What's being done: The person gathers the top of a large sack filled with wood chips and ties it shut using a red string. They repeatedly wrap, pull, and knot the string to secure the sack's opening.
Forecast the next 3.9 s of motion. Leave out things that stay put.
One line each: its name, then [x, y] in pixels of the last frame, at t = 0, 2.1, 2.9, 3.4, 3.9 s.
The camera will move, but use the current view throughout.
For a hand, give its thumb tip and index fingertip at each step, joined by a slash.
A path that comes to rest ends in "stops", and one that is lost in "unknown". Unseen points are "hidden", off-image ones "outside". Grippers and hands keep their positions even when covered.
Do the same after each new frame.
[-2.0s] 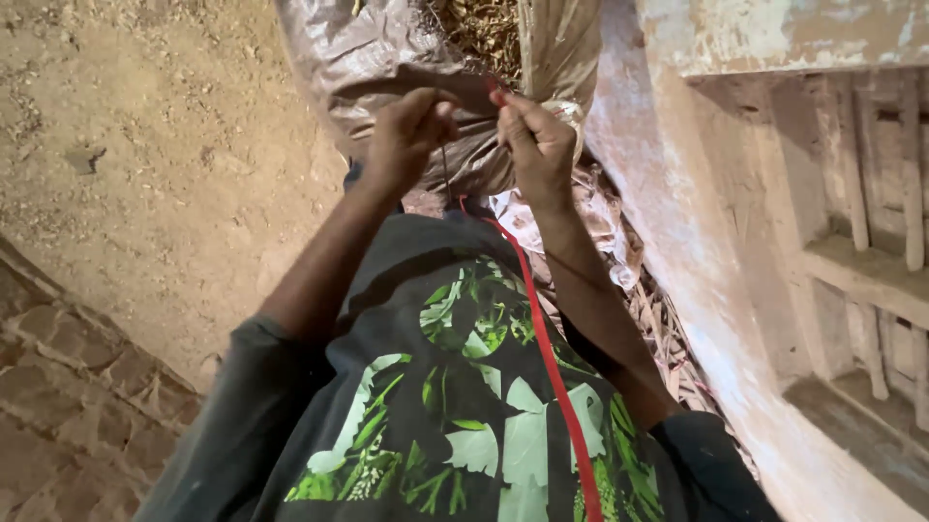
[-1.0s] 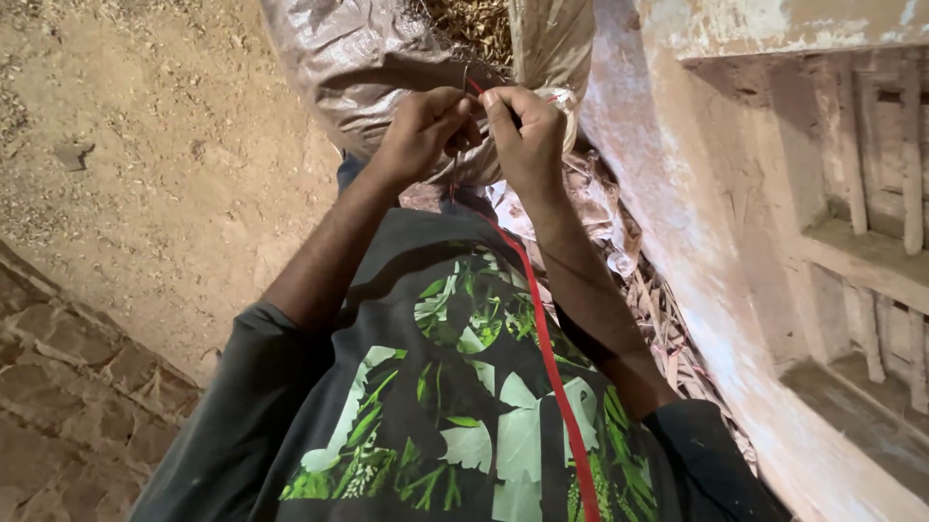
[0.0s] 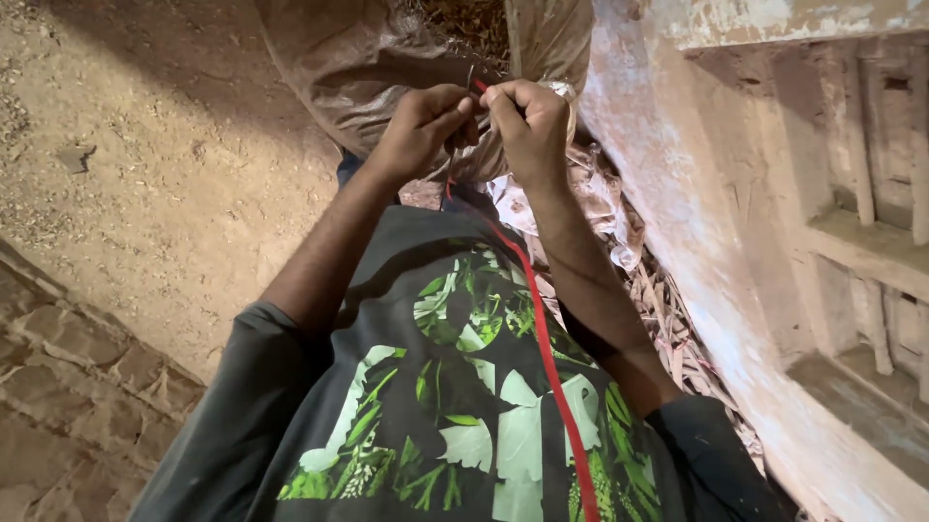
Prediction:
large brown woven sack of wood chips: [425, 64] [404, 60] stops
short red tying string: [480, 86] hidden [503, 108] [484, 118] hidden
left hand: [470, 103]/[478, 115] [505, 43]/[492, 45] [494, 49]/[487, 40] [493, 39]/[482, 31] [507, 32]/[499, 27]
right hand: [494, 90]/[485, 103] [452, 133]/[449, 135] [519, 74]/[524, 83] unknown

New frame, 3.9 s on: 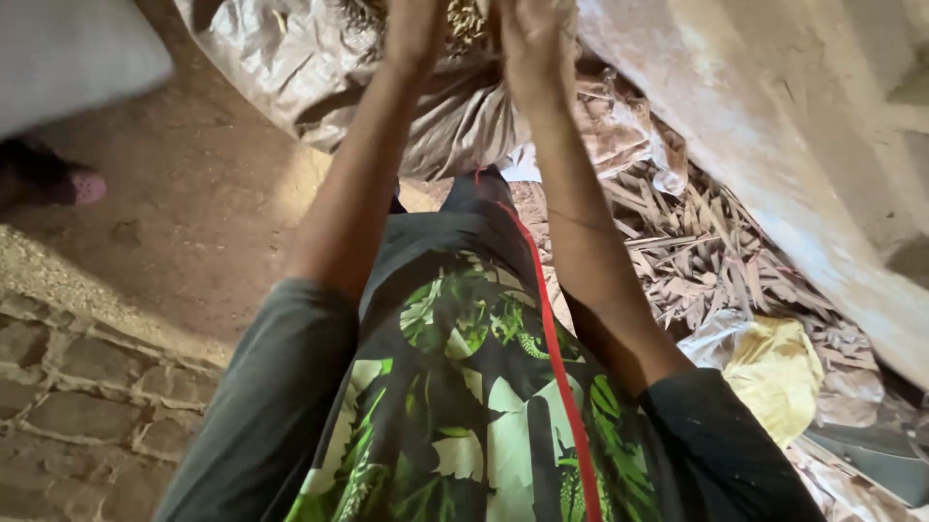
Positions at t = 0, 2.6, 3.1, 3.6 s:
large brown woven sack of wood chips: [370, 65] [358, 53] [356, 49] [359, 44]

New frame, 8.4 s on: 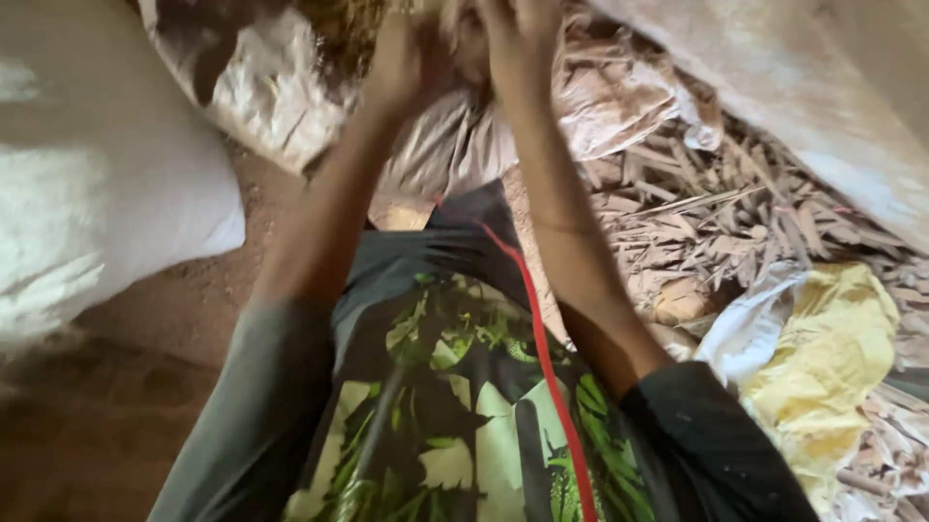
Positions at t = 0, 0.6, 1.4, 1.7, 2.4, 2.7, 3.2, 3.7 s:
large brown woven sack of wood chips: [356, 80] [296, 65] [317, 67] [281, 19] [316, 15] [316, 15] [316, 15] [307, 1]
short red tying string: hidden hidden [479, 83] [479, 83] [448, 51] [442, 87] [466, 121] [474, 135]
left hand: [459, 76]/[441, 46] [382, 157]/[375, 159] [404, 38]/[406, 37] [448, 33]/[443, 44] [439, 70]/[426, 82] [448, 116]/[464, 106] [457, 68]/[469, 64] [450, 72]/[454, 65]

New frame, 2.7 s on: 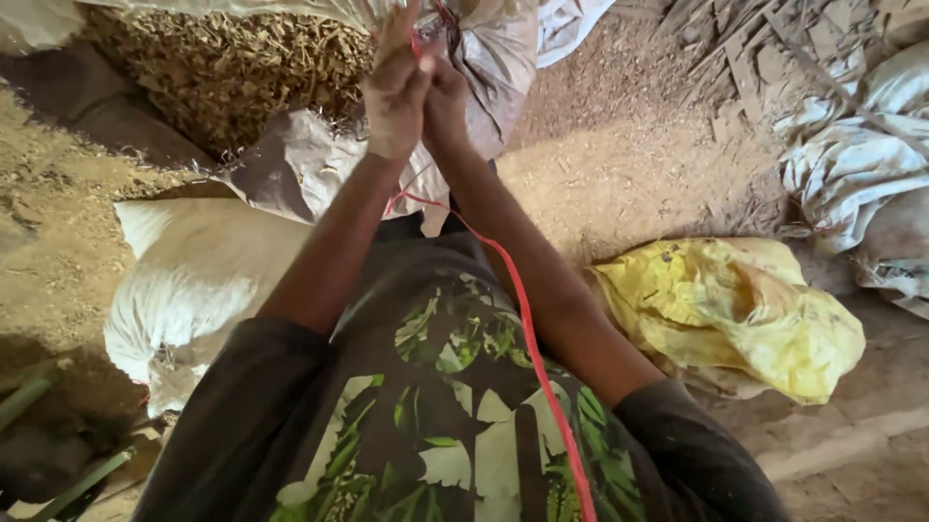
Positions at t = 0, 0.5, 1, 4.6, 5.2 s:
short red tying string: [417, 46] [461, 54] [478, 58] [430, 62] [441, 42]
long metal sack needle: hidden hidden [476, 34] [442, 57] [458, 43]
left hand: [429, 61]/[433, 40] [405, 17]/[413, 4] [423, 32]/[422, 24] [399, 13]/[393, 10] [421, 51]/[412, 48]
right hand: [412, 70]/[406, 61] [441, 60]/[439, 73] [461, 55]/[456, 60] [441, 77]/[443, 85] [454, 73]/[451, 92]

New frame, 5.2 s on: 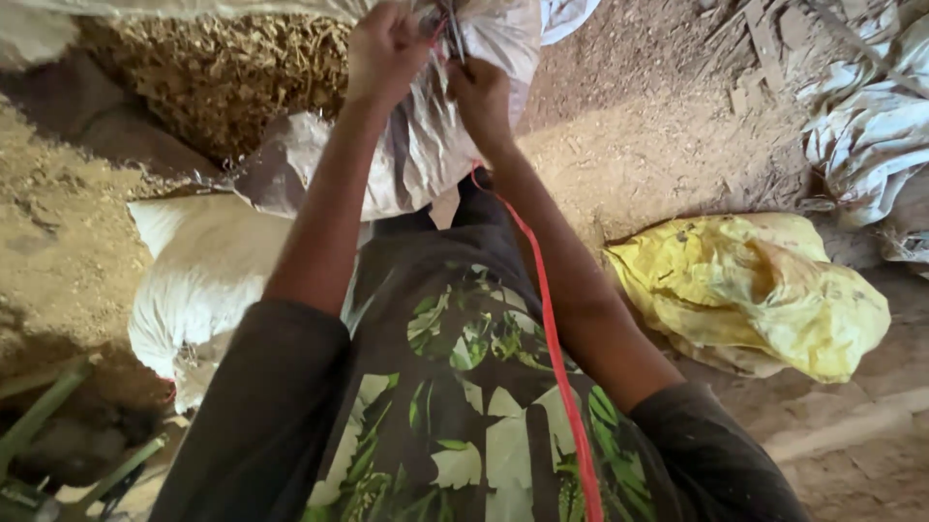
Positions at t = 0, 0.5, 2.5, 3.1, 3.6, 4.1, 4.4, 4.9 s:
short red tying string: [440, 38] [442, 32] hidden [441, 51] [429, 57] [417, 19] [418, 13] [414, 22]
long metal sack needle: [457, 39] [482, 21] hidden [462, 48] [447, 64] [422, 55] [407, 49] hidden
left hand: [420, 49]/[410, 46] [416, 22]/[415, 34] unknown
right hand: [455, 71]/[453, 90] [463, 40]/[460, 50] [449, 79]/[452, 106] [453, 64]/[448, 70] [442, 84]/[438, 101] outside [432, 37]/[409, 27] [414, 49]/[408, 40]

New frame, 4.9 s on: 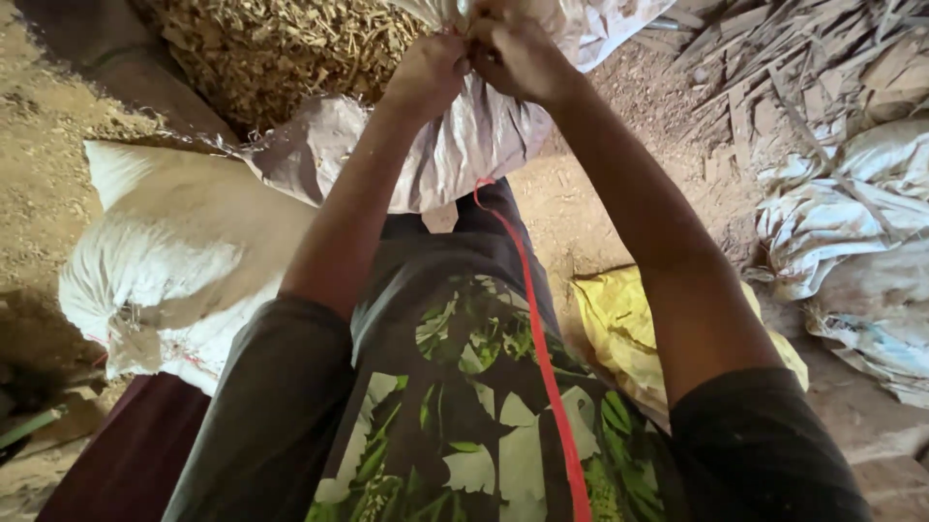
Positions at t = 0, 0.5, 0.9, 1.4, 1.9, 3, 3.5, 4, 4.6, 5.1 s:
large brown woven sack of wood chips: [341, 73] [337, 80] [358, 65] [356, 74] [344, 66] [294, 5] [295, 28] outside [307, 64] [307, 64]
short red tying string: [463, 26] [457, 34] [479, 22] [506, 7] stops
left hand: [465, 63]/[463, 60] [472, 56]/[469, 48] [448, 35]/[445, 33] [270, 69]/[252, 67] [286, 219]/[256, 223] outside/[239, 3] [306, 94]/[244, 93] outside [362, 152]/[371, 133] [192, 304]/[213, 284]
right hand: [469, 54]/[466, 44] [480, 52]/[481, 47] [529, 50]/[537, 51] [411, 68]/[411, 58] outside outside outside outside [416, 153]/[397, 143] outside

